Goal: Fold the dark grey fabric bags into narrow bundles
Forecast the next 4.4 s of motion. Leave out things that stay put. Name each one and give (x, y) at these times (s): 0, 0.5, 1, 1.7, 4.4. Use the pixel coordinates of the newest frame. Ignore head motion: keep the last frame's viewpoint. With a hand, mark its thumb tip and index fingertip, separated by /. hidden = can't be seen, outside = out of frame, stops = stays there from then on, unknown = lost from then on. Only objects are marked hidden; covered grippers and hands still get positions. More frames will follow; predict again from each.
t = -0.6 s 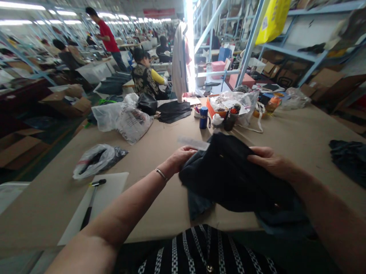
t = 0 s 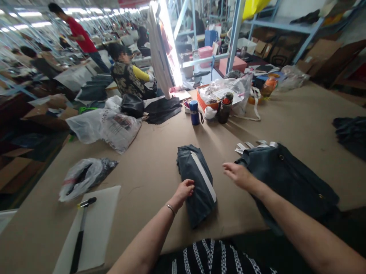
dark grey fabric bag: (197, 183) (196, 182) (193, 181) (172, 203) (170, 213)
right hand: (227, 170)/(224, 165) (201, 181)/(205, 174) (189, 187)/(188, 182) (166, 189)/(166, 185) (183, 161)/(188, 162)

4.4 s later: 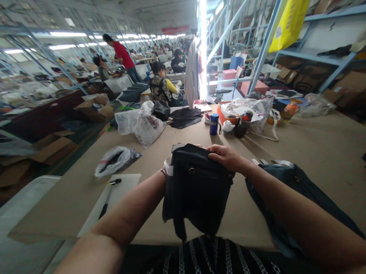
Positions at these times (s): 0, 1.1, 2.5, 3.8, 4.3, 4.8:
dark grey fabric bag: (198, 189) (287, 200) (287, 200) (287, 200) (287, 200) hidden
dark grey fabric bag: hidden (207, 186) (201, 185) (197, 219) (191, 199) (304, 193)
left hand: (196, 155)/(197, 155) (204, 189)/(204, 184) (193, 185)/(199, 175) (179, 160)/(183, 164) (193, 165)/(194, 165) (199, 178)/(198, 177)
right hand: (208, 157)/(210, 159) (213, 179)/(214, 177) (197, 179)/(195, 173) (207, 178)/(208, 183) (208, 173)/(207, 172) (334, 171)/(334, 160)

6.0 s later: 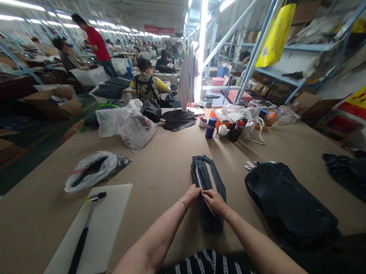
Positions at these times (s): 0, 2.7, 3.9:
dark grey fabric bag: (208, 189) (254, 199) (292, 197)
left hand: (206, 186)/(204, 188) (202, 162)/(210, 166) (202, 186)/(201, 189)
right hand: (205, 194)/(203, 190) (263, 169)/(251, 162) (207, 200)/(201, 192)

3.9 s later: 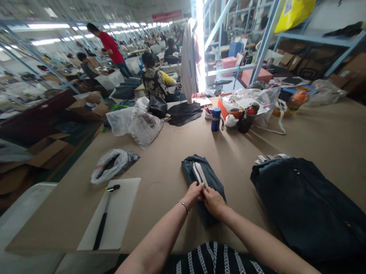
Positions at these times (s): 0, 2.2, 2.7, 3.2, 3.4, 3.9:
dark grey fabric bag: (203, 184) (195, 238) (181, 195) (315, 196) (301, 210) (301, 210)
left hand: (203, 183)/(202, 186) (160, 171)/(159, 174) unknown
right hand: (207, 198)/(202, 189) (194, 216)/(203, 222) (203, 168)/(204, 170) (365, 179)/outside (297, 176)/(295, 169) (202, 197)/(199, 189)

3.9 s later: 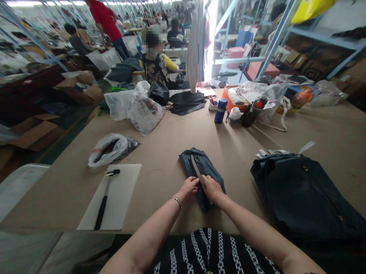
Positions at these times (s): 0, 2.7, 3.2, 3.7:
dark grey fabric bag: (202, 177) (269, 176) (303, 190) (303, 190)
dark grey fabric bag: hidden (205, 190) (204, 180) (205, 177)
left hand: (200, 178)/(198, 179) (206, 153)/(205, 150) (204, 178)/(198, 178) (202, 178)/(199, 177)
right hand: (204, 184)/(201, 177) (289, 156)/(284, 156) (230, 176)/(226, 174) (204, 189)/(202, 184)

